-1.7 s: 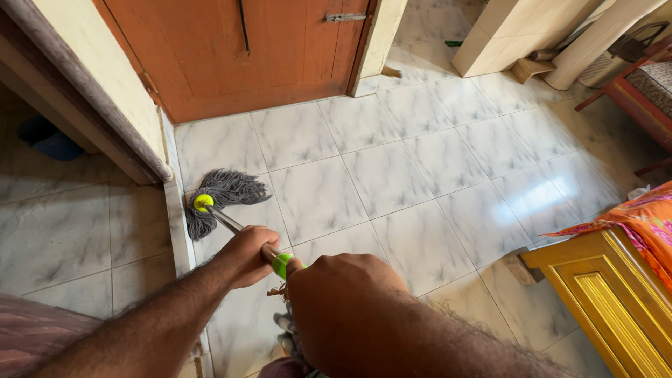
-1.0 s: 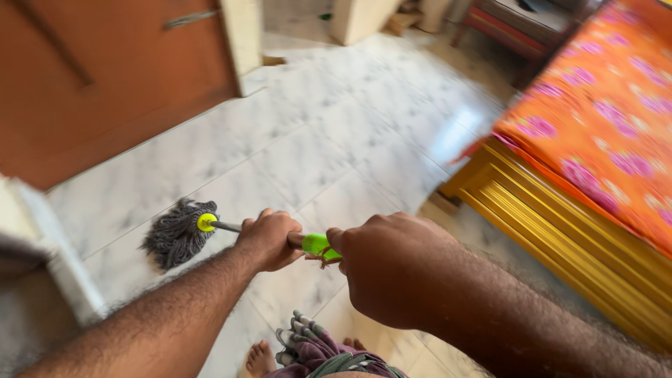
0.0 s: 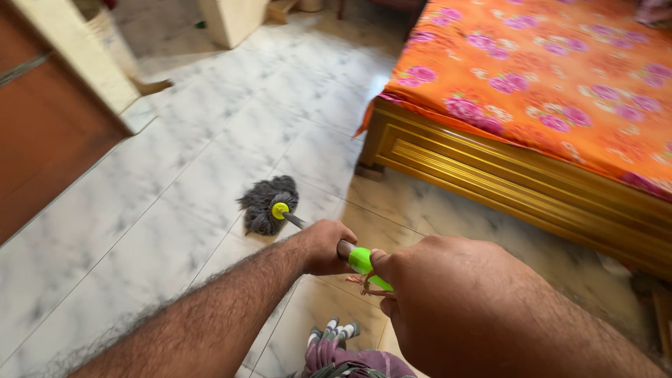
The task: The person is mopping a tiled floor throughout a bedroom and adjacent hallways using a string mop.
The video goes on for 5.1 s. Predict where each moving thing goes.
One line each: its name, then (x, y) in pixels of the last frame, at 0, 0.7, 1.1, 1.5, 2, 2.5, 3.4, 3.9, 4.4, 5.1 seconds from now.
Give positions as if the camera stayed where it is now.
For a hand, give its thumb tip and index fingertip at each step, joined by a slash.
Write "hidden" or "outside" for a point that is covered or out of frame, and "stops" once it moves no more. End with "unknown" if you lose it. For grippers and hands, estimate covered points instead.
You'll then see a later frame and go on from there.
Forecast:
grey string mop with green grip: (298, 222) (139, 338) outside outside outside (366, 262) (423, 218) (358, 269) outside outside
left hand: (355, 272)/(343, 260) (247, 309)/(233, 313) outside outside (270, 368)/outside (409, 278)/(400, 277) (448, 252)/(438, 243) (380, 276)/(376, 275) (341, 323)/(335, 336) (404, 340)/(385, 354)
right hand: (397, 317)/(402, 307) (264, 369)/(271, 352) outside outside outside (531, 308)/(494, 288) (579, 278)/(565, 268) (529, 291)/(517, 287) (524, 357)/(510, 359) (540, 318)/(524, 325)

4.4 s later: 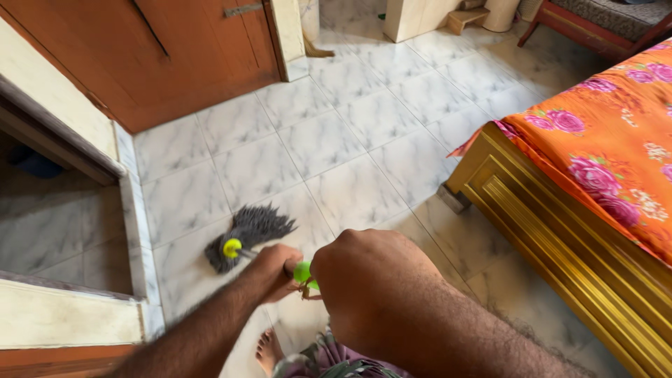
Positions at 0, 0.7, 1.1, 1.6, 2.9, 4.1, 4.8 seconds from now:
grey string mop with green grip: (250, 254) (267, 279) (374, 250) (468, 250) (230, 250) (469, 304) (364, 237)
left hand: (302, 255)/(291, 260) (338, 303)/(317, 302) (436, 303)/(416, 295) (515, 341)/(504, 322) (292, 268)/(277, 271) outside (420, 282)/(416, 280)
right hand: (355, 305)/(350, 306) (411, 312)/(399, 314) (561, 346)/(528, 321) outside/(637, 377) (329, 310)/(313, 288) outside (492, 355)/(480, 323)

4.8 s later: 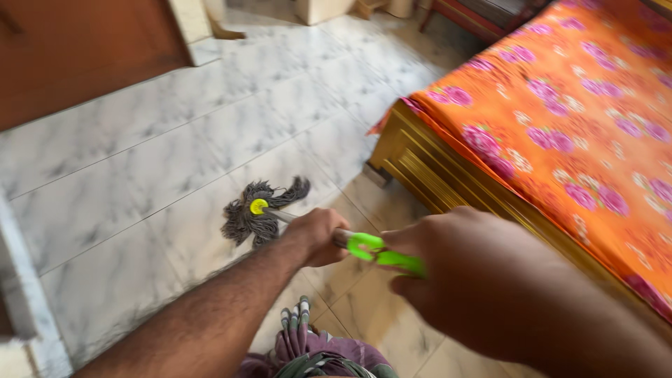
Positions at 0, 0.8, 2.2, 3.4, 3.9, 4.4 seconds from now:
grey string mop with green grip: (284, 216) outside outside outside outside outside
left hand: (345, 251)/(342, 250) outside outside outside outside outside
right hand: (396, 294)/(387, 270) outside outside outside outside outside

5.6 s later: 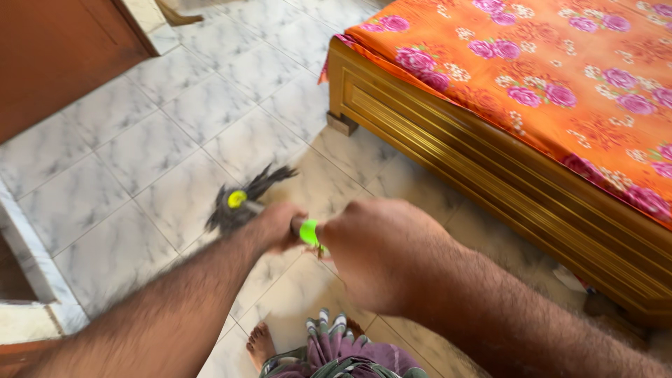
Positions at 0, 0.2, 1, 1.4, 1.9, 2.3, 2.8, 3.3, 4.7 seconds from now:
grey string mop with green grip: (256, 208) (220, 254) (272, 279) (385, 246) (382, 238) (222, 319) outside outside outside
left hand: (305, 244)/(306, 234) (291, 281)/(282, 273) (354, 287)/(335, 290) (475, 303)/(460, 289) (475, 298)/(464, 282) (348, 275)/(338, 272) outside outside outside
right hand: (359, 272)/(350, 264) (346, 301)/(331, 287) (438, 301)/(424, 289) (597, 359)/(556, 302) (567, 350)/(532, 299) (391, 307)/(362, 260) outside outside outside

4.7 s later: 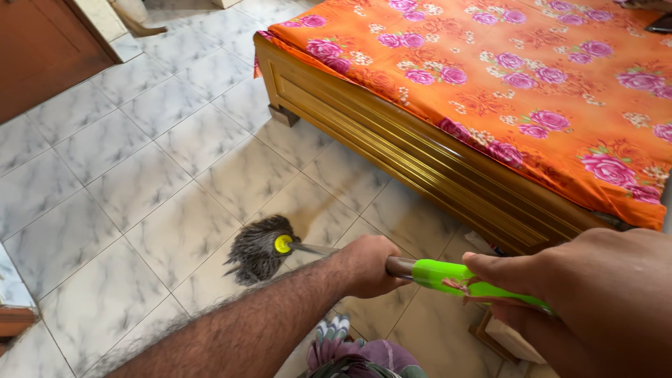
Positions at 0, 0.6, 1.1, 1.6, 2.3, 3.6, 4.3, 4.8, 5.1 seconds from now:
grey string mop with green grip: (323, 251) (285, 266) outside outside outside (441, 354) outside outside outside
left hand: (408, 286)/(394, 278) (375, 281)/(364, 282) outside outside outside (562, 365)/(513, 342) outside outside outside
right hand: (499, 313)/(462, 272) (446, 307)/(409, 275) outside outside outside outside/(636, 362) outside outside outside

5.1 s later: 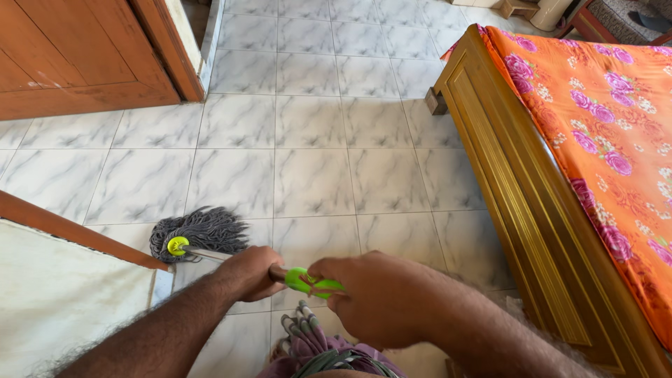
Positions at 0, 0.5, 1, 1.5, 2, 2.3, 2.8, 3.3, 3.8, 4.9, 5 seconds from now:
grey string mop with green grip: (217, 255) (329, 235) (477, 212) (580, 219) (563, 148) (537, 108) (560, 130) (591, 212) (516, 253) (420, 212) (452, 180)
left hand: (288, 287)/(271, 283) (377, 261)/(364, 261) (516, 263)/(499, 256) (596, 292)/(585, 285) (556, 212)/(548, 208) (503, 160)/(502, 158) (534, 186)/(526, 184) (534, 270)/(530, 266) (430, 283)/(440, 280) (335, 180)/(341, 195) (366, 176)/(372, 189)
right hand: (330, 302)/(310, 281) (492, 285)/(487, 288) outside/(642, 279) outside outside/(663, 186) (602, 140)/(586, 136) (627, 174)/(613, 177) (649, 281)/(638, 290) (442, 278)/(458, 299) (276, 132)/(285, 167) (345, 110)/(354, 147)

